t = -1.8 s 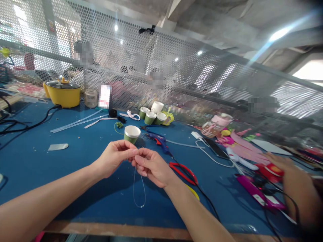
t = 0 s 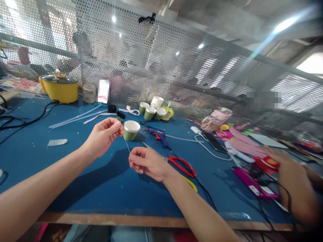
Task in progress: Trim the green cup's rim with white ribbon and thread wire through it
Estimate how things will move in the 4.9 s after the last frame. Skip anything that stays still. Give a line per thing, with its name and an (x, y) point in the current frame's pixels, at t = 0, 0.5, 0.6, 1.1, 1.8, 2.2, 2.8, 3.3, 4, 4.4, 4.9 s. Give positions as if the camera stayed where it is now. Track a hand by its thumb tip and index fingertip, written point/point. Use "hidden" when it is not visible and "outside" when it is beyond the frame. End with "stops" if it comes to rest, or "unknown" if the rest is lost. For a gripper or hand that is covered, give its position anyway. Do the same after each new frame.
thin silver wire: (128, 147) (127, 146) (127, 146) (126, 145) (125, 143) (123, 138) (124, 140) (124, 140) (135, 145) (138, 140) (135, 147)
left hand: (123, 123)/(120, 127) (121, 121)/(117, 124) (120, 121)/(117, 125) (118, 120)/(116, 123) (115, 117)/(113, 119) (112, 116)/(112, 119) (114, 119)/(114, 121) (113, 117)/(113, 120) (132, 143)/(137, 141) (132, 141)/(134, 146) (131, 147)/(131, 149)
right hand: (130, 156)/(132, 160) (129, 156)/(132, 161) (130, 156)/(133, 161) (131, 156)/(131, 162) (130, 157)/(131, 160) (127, 155)/(129, 150) (131, 152)/(128, 157) (129, 154)/(127, 155) (134, 153)/(132, 156) (146, 129)/(143, 131) (147, 125)/(147, 124)

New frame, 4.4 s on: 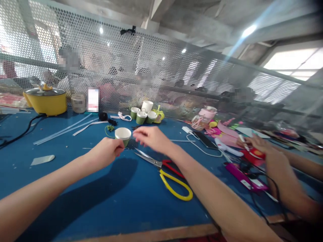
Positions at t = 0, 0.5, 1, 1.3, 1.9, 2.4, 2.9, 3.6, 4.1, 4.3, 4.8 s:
thin silver wire: (127, 149) (125, 155) (123, 154) (128, 147) hidden hidden (122, 150) (121, 149) (122, 147) (121, 148) (122, 150)
blue-handled pliers: (136, 128) (137, 127) (144, 117) (146, 118) (138, 143) (139, 148) (131, 156) stops
left hand: (121, 150)/(124, 155) (122, 156)/(122, 158) (121, 155)/(121, 158) (127, 147)/(125, 148) (131, 156)/(122, 164) (121, 145)/(123, 153) (122, 152)/(123, 159) (121, 145)/(126, 158) (119, 147)/(121, 149) (119, 149)/(121, 150) (120, 151)/(123, 151)
right hand: (135, 135)/(133, 138) (138, 130)/(138, 129) (146, 116)/(146, 116) (157, 120)/(158, 120) (135, 152)/(125, 144) (135, 155)/(131, 144) (129, 162)/(127, 150) (131, 162)/(127, 151) (132, 161)/(129, 149) stops

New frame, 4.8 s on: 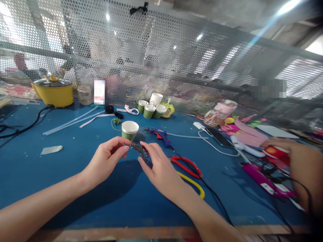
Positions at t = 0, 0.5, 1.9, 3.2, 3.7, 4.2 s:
left hand: (128, 146)/(130, 146) (128, 147)/(130, 148) (132, 146)/(131, 150) (133, 151)/(130, 150) stops
right hand: (141, 158)/(138, 143) (140, 158)/(139, 146) (139, 159)/(139, 149) (138, 160)/(139, 149) (138, 160)/(140, 151) (138, 160)/(140, 153)

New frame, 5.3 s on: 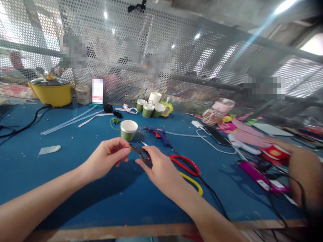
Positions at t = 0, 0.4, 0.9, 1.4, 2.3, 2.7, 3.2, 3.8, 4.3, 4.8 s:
thin silver wire: (129, 147) (129, 145) (130, 145) (118, 160) (115, 158) (118, 152) (125, 152) (121, 156) (114, 163) (120, 157)
blue-handled pliers: (141, 154) (142, 153) (144, 155) (145, 145) (146, 140) (146, 142) (151, 140) (147, 142) (146, 143) (148, 142)
left hand: (132, 149)/(130, 151) (132, 146)/(128, 151) (133, 147)/(130, 153) (134, 137)/(132, 142) (137, 133)/(139, 135) (139, 132)/(136, 136) (136, 132)/(136, 136) (140, 134)/(134, 141) (136, 135)/(136, 137) (137, 134)/(134, 143)
right hand: (137, 160)/(140, 150) (135, 162)/(139, 149) (136, 160)/(138, 153) (138, 150)/(138, 151) (140, 145)/(142, 151) (141, 145)/(142, 143) (144, 144)/(145, 146) (143, 146)/(143, 142) (140, 148)/(142, 151) (142, 145)/(143, 146)

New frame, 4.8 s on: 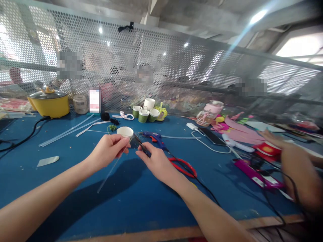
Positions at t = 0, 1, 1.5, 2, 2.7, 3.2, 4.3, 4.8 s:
thin silver wire: (116, 163) (104, 175) (111, 168) (115, 165) (105, 171) (115, 167) (110, 172) (114, 163)
left hand: (130, 140)/(128, 149) (129, 141)/(131, 143) (127, 141)/(128, 143) (133, 141)/(125, 146) (128, 142)/(130, 143) (129, 141)/(126, 150) (125, 142)/(130, 142) (131, 140)/(126, 143)
right hand: (137, 150)/(138, 150) (137, 152)/(138, 153) (135, 153)/(137, 155) (137, 151)/(138, 148) (135, 155)/(137, 157) (137, 152)/(139, 152) (138, 152)/(141, 154) (136, 152)/(138, 150)

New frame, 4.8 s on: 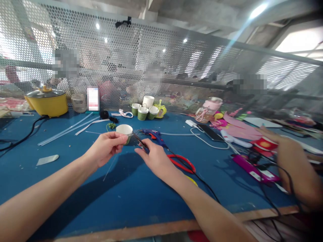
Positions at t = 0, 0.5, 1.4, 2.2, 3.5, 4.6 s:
thin silver wire: (114, 160) (119, 161) (116, 170) (122, 166) (130, 138) (123, 155)
right hand: (136, 149)/(138, 147) (131, 153)/(135, 149) (132, 152)/(135, 154) (137, 148)/(139, 147) stops

